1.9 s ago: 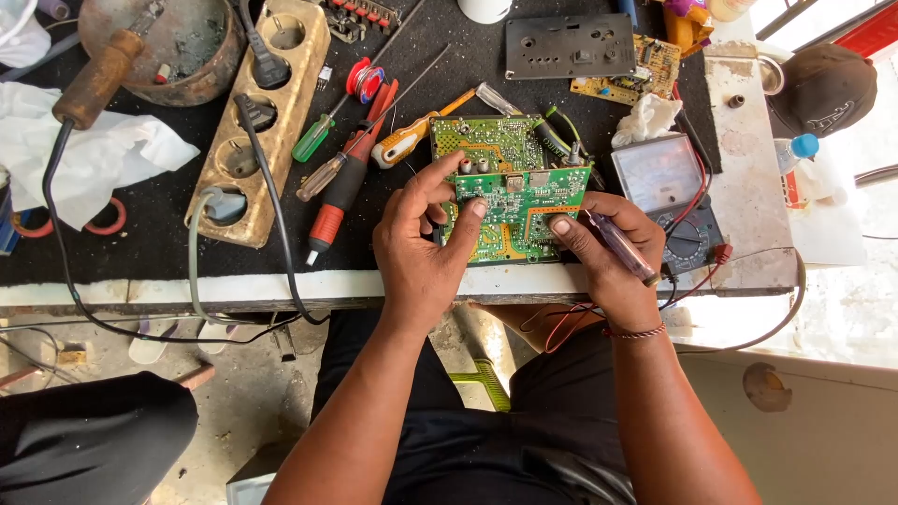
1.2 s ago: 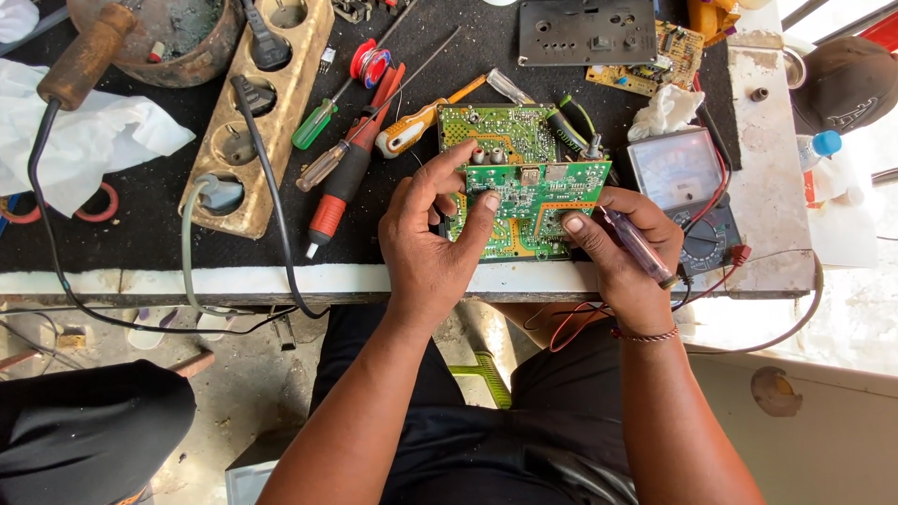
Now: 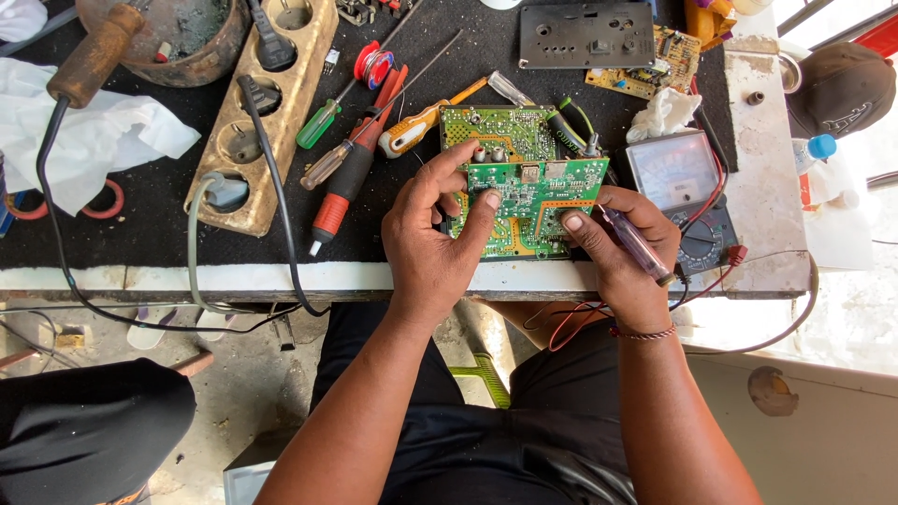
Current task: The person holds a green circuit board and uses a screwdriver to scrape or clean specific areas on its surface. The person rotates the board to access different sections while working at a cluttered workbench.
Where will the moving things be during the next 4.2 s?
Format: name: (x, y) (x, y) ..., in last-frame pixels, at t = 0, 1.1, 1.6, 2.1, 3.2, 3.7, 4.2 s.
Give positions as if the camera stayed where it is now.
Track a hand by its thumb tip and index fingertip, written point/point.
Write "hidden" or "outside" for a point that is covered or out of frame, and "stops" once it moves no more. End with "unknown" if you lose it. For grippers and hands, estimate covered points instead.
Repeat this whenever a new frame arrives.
left hand: (490, 195)/(468, 149) (489, 193)/(467, 145) (486, 194)/(461, 140) (442, 180)/(443, 170) (199, 106)/(228, 116) (200, 103)/(214, 110) (444, 410)/(433, 347)

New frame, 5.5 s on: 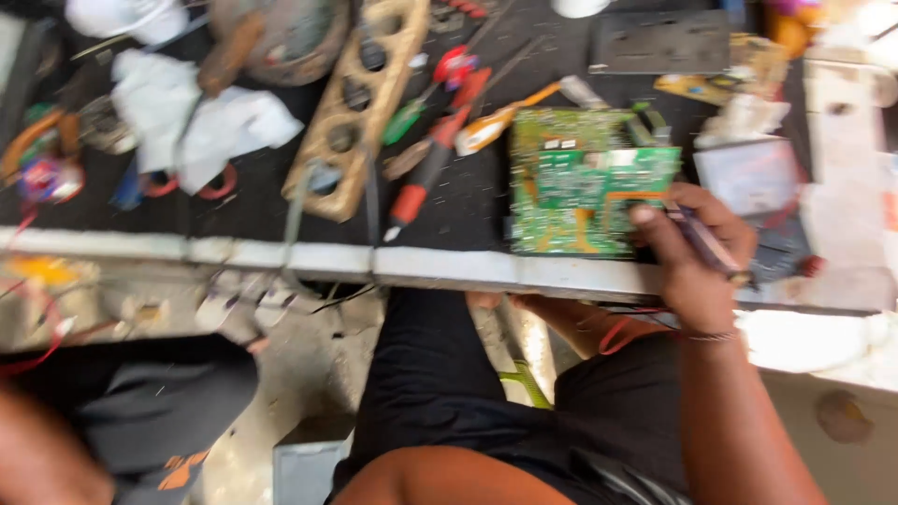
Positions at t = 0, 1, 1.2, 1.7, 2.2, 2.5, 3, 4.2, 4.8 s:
small green circuit board: (608, 180) (612, 193) (611, 191) (612, 183) (593, 168) (569, 144) (571, 144) (576, 134) (574, 134)
purple-handled screwdriver: (702, 240) (712, 244) (709, 240) (704, 244) (704, 237) (697, 234) (701, 232) (643, 251) (646, 255)
left hand: outside (575, 198)/(580, 145) (567, 193)/(573, 143) (562, 187)/(562, 117) (542, 176)/(537, 121) (519, 162)/(503, 113) (516, 153)/(510, 97) (521, 144)/(533, 99) (552, 156)/(535, 100)
right hand: (641, 210)/(656, 207) (640, 218)/(663, 199) (638, 217)/(663, 196) (643, 209)/(658, 194) (655, 216)/(671, 186) (654, 217)/(669, 185) (681, 202)/(664, 190) (621, 237)/(630, 216) (620, 238)/(625, 220)

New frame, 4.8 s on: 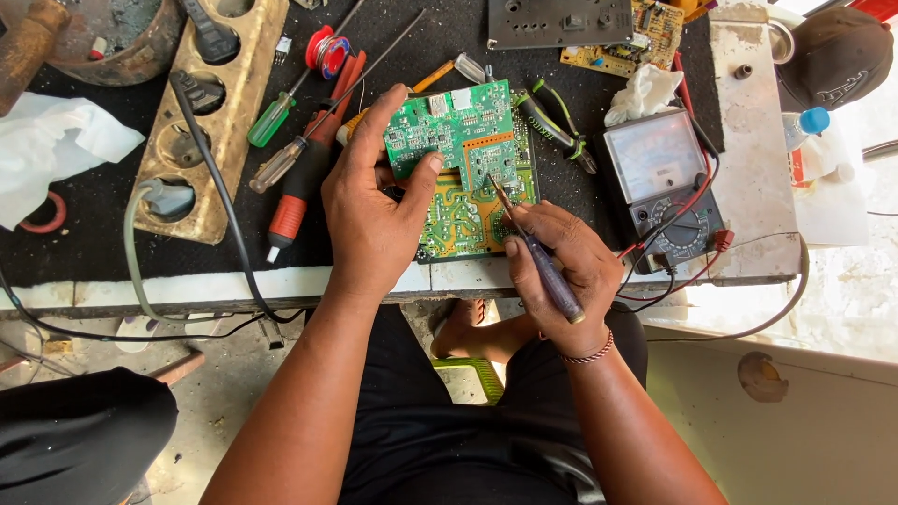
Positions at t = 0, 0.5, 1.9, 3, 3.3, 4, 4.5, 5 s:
purple-handled screwdriver: (540, 257) (541, 252) (523, 260) stops
right hand: (513, 241)/(517, 221) (511, 233)/(511, 215) (499, 241)/(492, 223) (505, 250)/(480, 240) (503, 250)/(477, 242) (495, 244)/(478, 246) stops

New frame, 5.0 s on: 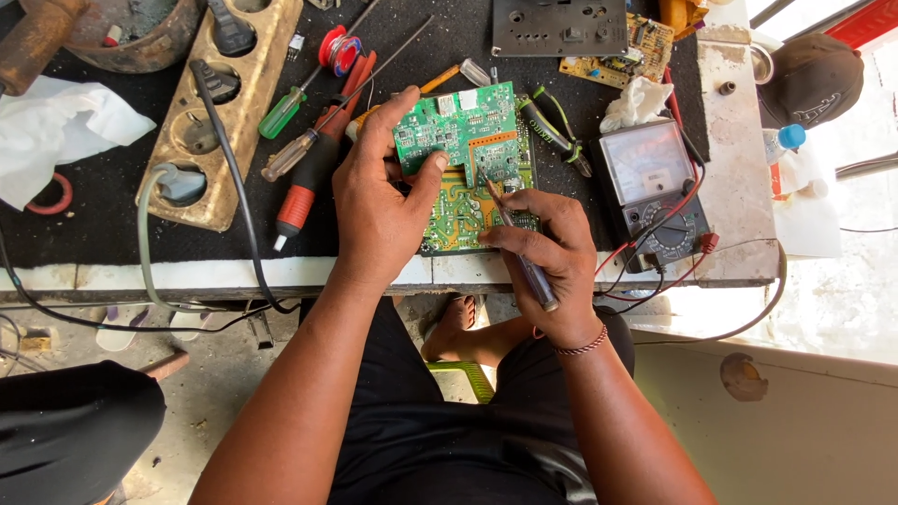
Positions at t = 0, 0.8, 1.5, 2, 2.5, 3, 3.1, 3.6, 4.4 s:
right hand: (498, 238)/(485, 241) (503, 241)/(484, 244) (500, 241)/(486, 249) (502, 240)/(484, 245) (496, 236)/(482, 240) (499, 236)/(486, 243) (499, 235)/(484, 239) (512, 233)/(503, 237) (518, 232)/(506, 226)

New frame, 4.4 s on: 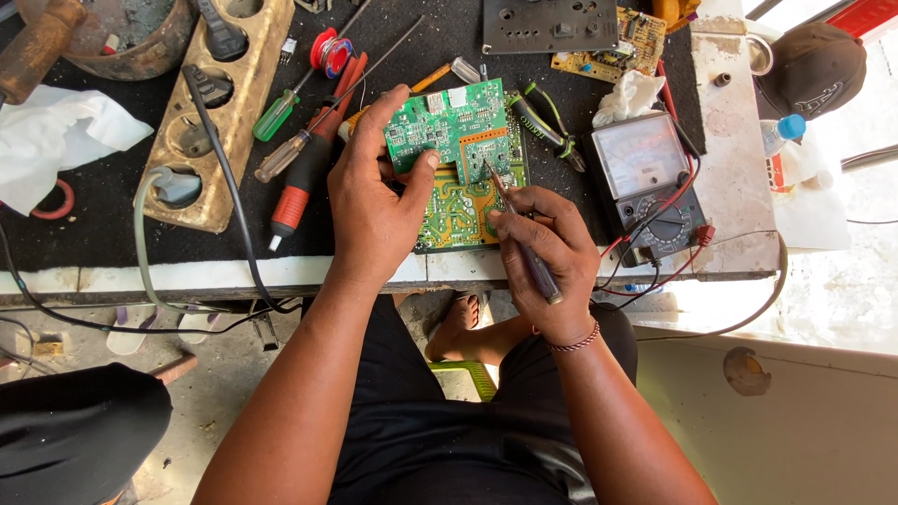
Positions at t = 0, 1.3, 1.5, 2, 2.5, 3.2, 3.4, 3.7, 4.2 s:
purple-handled screwdriver: (523, 241) (521, 241) (520, 245) (517, 246) (516, 245) (517, 247) (528, 246) (539, 251) (536, 252)
left hand: (429, 153)/(403, 95) (418, 154)/(403, 94) (409, 157)/(401, 94) (403, 168)/(400, 90) stops
right hand: (507, 227)/(495, 221) (501, 228)/(501, 210) (499, 229)/(498, 211) (492, 231)/(495, 210) (491, 233)/(494, 209) (492, 232)/(494, 209) (504, 229)/(505, 212) (517, 230)/(525, 211) (511, 231)/(520, 220)

